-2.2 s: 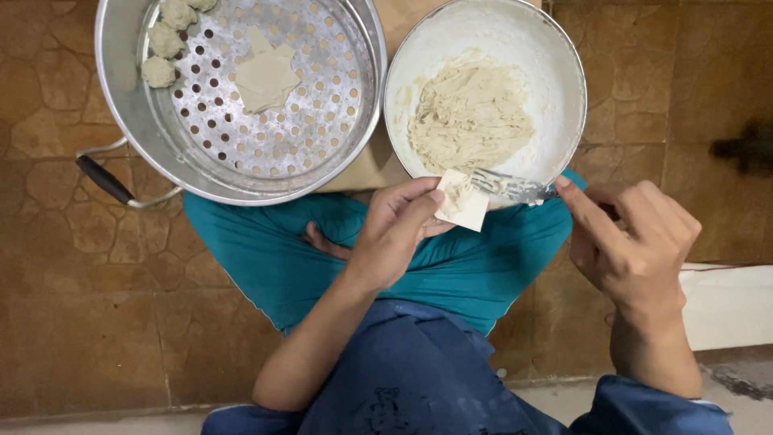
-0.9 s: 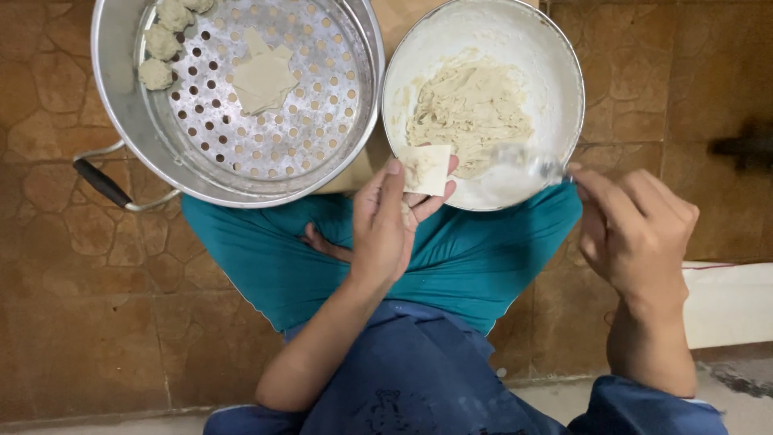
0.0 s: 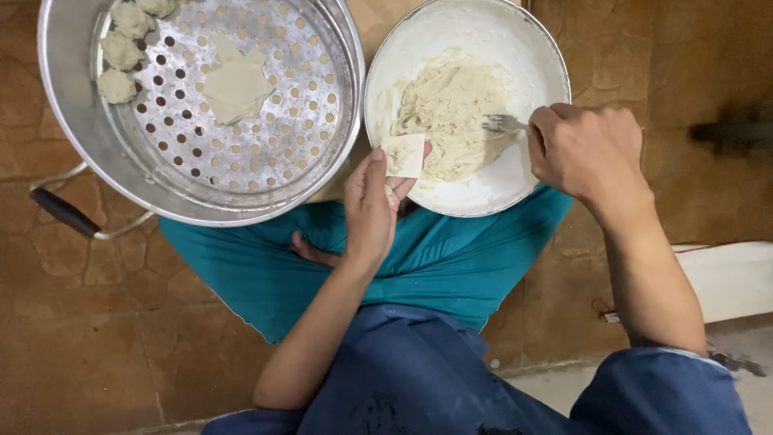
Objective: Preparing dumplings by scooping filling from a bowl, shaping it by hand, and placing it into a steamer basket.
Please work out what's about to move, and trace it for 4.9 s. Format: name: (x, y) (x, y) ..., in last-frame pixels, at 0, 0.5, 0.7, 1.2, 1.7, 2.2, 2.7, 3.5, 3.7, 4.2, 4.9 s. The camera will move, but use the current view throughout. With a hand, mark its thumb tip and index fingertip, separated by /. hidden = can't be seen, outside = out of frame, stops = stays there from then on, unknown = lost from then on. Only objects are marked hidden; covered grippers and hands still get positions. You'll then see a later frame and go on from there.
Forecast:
metal fork with black handle: (523, 126) (529, 132) (517, 150) (500, 183) (497, 187) (503, 195) (507, 203) (532, 199) (530, 196) (521, 186) (527, 184)
square dumpling wrapper with filling: (402, 156) (407, 155) (415, 158) (441, 194) (444, 193) (447, 206) (454, 220) (457, 218) (455, 218) (456, 201) (445, 185)
left hand: (380, 154)/(407, 137) (382, 156)/(410, 136) (382, 152)/(413, 140) (411, 176)/(439, 165) (415, 196)/(445, 179) (419, 223)/(447, 200) (422, 215)/(457, 215) (418, 215)/(457, 193) (408, 208)/(470, 189) (446, 194)/(473, 184) (423, 179)/(445, 160)
right hand: (539, 120)/(555, 126) (547, 133)/(546, 133) (550, 157)/(535, 153) (540, 179)/(512, 175) (539, 186)/(508, 182) (540, 199)/(512, 190) (546, 196)/(518, 191) (568, 188)/(543, 184) (564, 186)/(538, 183) (569, 170)/(535, 166) (584, 168)/(542, 162)

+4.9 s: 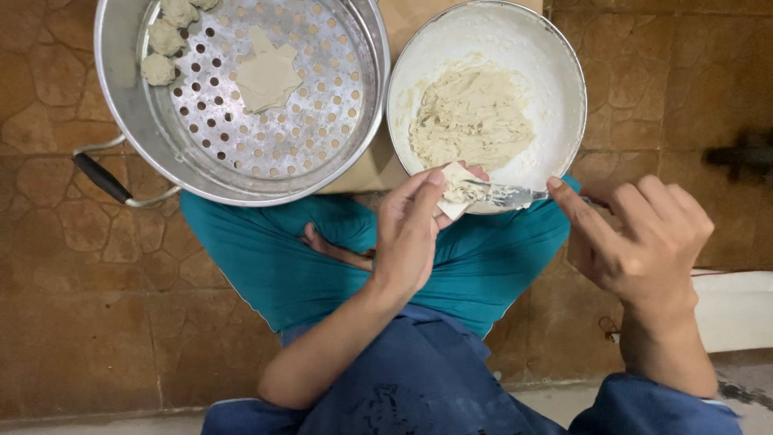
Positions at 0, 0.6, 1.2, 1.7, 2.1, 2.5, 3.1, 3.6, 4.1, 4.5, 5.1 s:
metal fork with black handle: (537, 195) (545, 181) (548, 175) (556, 151) (566, 149) (547, 151) (522, 136) (538, 141) (526, 159) (507, 175) (500, 176)
square dumpling wrapper with filling: (458, 190) (458, 187) (459, 176) (446, 163) (433, 158) (421, 167) (415, 170) (416, 167) (428, 170) (445, 196) (439, 181)
left hand: (437, 182)/(459, 166) (435, 174)/(456, 170) (437, 178)/(463, 156) (423, 171)/(446, 157) (414, 164)/(432, 139) (403, 171)/(424, 148) (397, 176)/(416, 149) (396, 168)/(422, 146) (398, 160)/(432, 147) (417, 167)/(459, 170) (419, 202)/(445, 145)
right hand: (594, 183)/(553, 174) (603, 168)/(563, 159) (574, 179)/(563, 163) (584, 177)/(572, 156) (588, 161)/(583, 150) (572, 148)/(574, 158) (539, 135)/(550, 141) (559, 144)/(556, 141) (566, 171)/(541, 156) (559, 181)/(517, 169) (544, 188)/(511, 175)

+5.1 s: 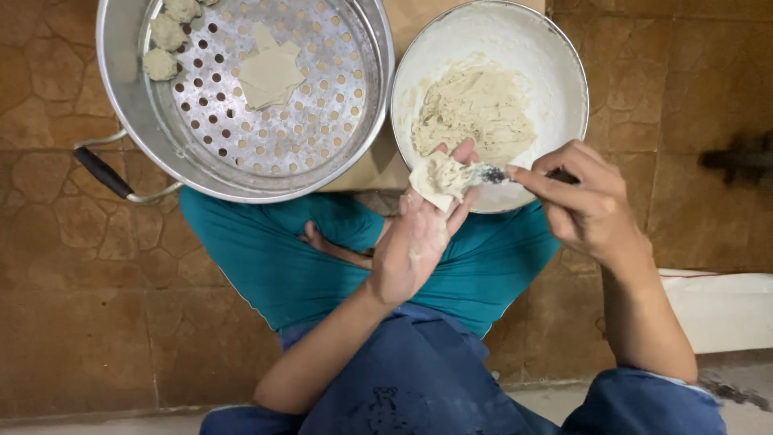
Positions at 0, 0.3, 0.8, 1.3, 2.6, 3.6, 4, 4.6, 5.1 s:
metal fork with black handle: (500, 175) (504, 182) (515, 189) (507, 192) (512, 209) (519, 199) (500, 214) (496, 204) (500, 217)
square dumpling wrapper with filling: (440, 180) (438, 186) (451, 202) (442, 193) (446, 221) (440, 217) (426, 208) (430, 213) (418, 209)
left hand: (420, 201)/(446, 143) (412, 190)/(452, 155) (417, 213)/(458, 168) (404, 197)/(452, 167) (422, 203)/(464, 213) (442, 169)/(502, 178) (399, 171)/(450, 155) (430, 162)/(470, 151) (386, 179)/(427, 123)
right hand: (544, 187)/(511, 174) (549, 188)/(513, 171) (551, 192)/(523, 183) (549, 198)/(513, 181) (553, 217)/(523, 201) (560, 198)/(530, 185) (547, 225)/(508, 201) (541, 190)/(502, 181) (543, 213)/(510, 201)

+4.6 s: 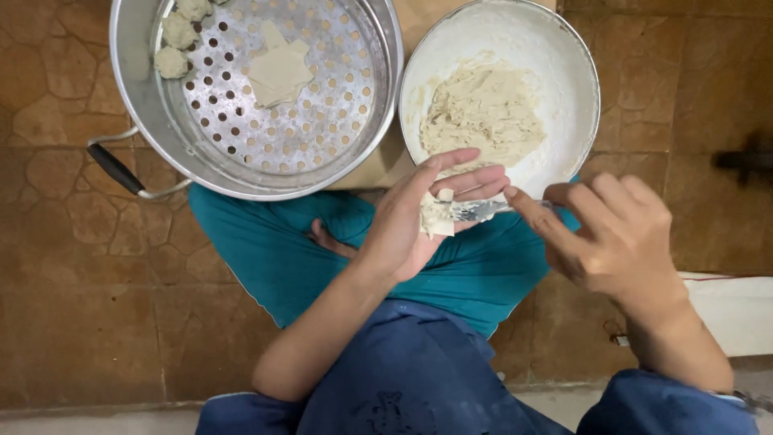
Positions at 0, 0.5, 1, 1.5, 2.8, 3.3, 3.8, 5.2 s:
metal fork with black handle: (502, 205) (506, 218) (492, 216) (509, 209) (501, 200) (496, 213) (493, 236) (508, 216)
square dumpling wrapper with filling: (436, 214) (424, 210) (422, 209) (433, 220) (428, 210) (417, 208) (419, 212) (409, 208)
left hand: (436, 162)/(477, 151) (393, 179)/(434, 123) (422, 178)/(434, 131) (442, 186)/(487, 151) (429, 181)/(447, 151) (414, 181)/(422, 140) (412, 182)/(416, 148) (401, 174)/(413, 141)
right hand: (548, 192)/(509, 182) (550, 215)/(517, 202) (540, 218)/(501, 200) (558, 200)/(518, 189) (550, 185)/(511, 178) (541, 214)/(510, 195) (534, 255)/(508, 225) (559, 221)/(521, 204)

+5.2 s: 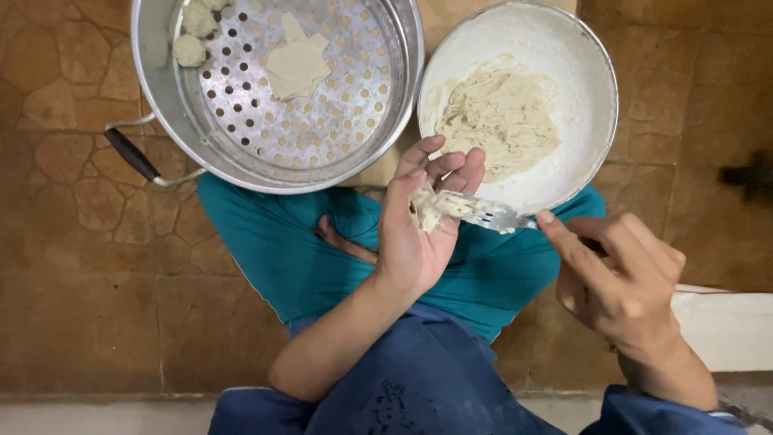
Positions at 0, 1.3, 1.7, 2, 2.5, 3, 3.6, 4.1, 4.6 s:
metal fork with black handle: (527, 221) (589, 212) (576, 177) (569, 163) (539, 162) (557, 166) (512, 198) (490, 216) (494, 226)
square dumpling wrapper with filling: (428, 208) (442, 189) (435, 185) (419, 186) (418, 185) (424, 181) (430, 187) (426, 197) (428, 214)
left hand: (423, 173)/(437, 140) (427, 156)/(466, 145) (412, 150)/(462, 139) (381, 151)/(441, 140) (381, 149)/(438, 134) (393, 146)/(452, 133) (397, 157)/(458, 141) (404, 162)/(453, 147) (422, 181)/(435, 158)
right hand: (578, 229)/(542, 210) (608, 229)/(603, 211) (606, 184)/(604, 182) (598, 168)/(600, 180) (555, 164)/(558, 166) (575, 170)/(572, 163) (559, 213)/(530, 192) (543, 235)/(502, 210) (545, 237)/(510, 218)

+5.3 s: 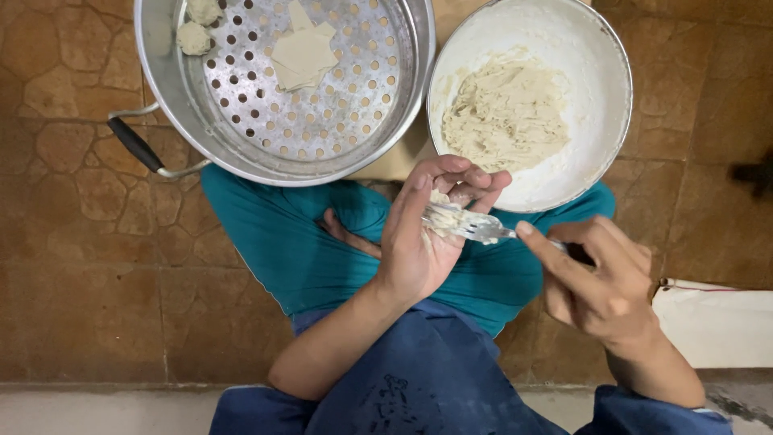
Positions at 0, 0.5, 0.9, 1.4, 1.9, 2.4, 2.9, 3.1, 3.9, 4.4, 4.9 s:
metal fork with black handle: (512, 233) (524, 235) (508, 224) (508, 230) (519, 234) (519, 236) (512, 234) (517, 234) (525, 236) (536, 256) (515, 229)
square dumpling wrapper with filling: (442, 215) (433, 211) (439, 214) (438, 211) (439, 213) (434, 217) (441, 225) (440, 221) (440, 228) (421, 219) (433, 201)
left hand: (424, 176)/(463, 167) (408, 170)/(446, 169) (421, 176)/(464, 173) (416, 175)/(460, 174) (409, 174)/(453, 186) (421, 193)/(441, 165) (429, 200)/(468, 198) (412, 178)/(459, 191) (437, 167)/(509, 158) (394, 172)/(447, 149) (417, 144)/(483, 142)
right hand: (553, 247)/(522, 227) (574, 255)/(542, 229) (558, 245)/(521, 222) (562, 243)/(522, 224) (576, 253)/(536, 228) (570, 262)/(537, 235) (565, 254)/(525, 231) (570, 257)/(531, 230) (580, 249)/(542, 228) (587, 289)/(551, 251) (575, 234)/(532, 218)

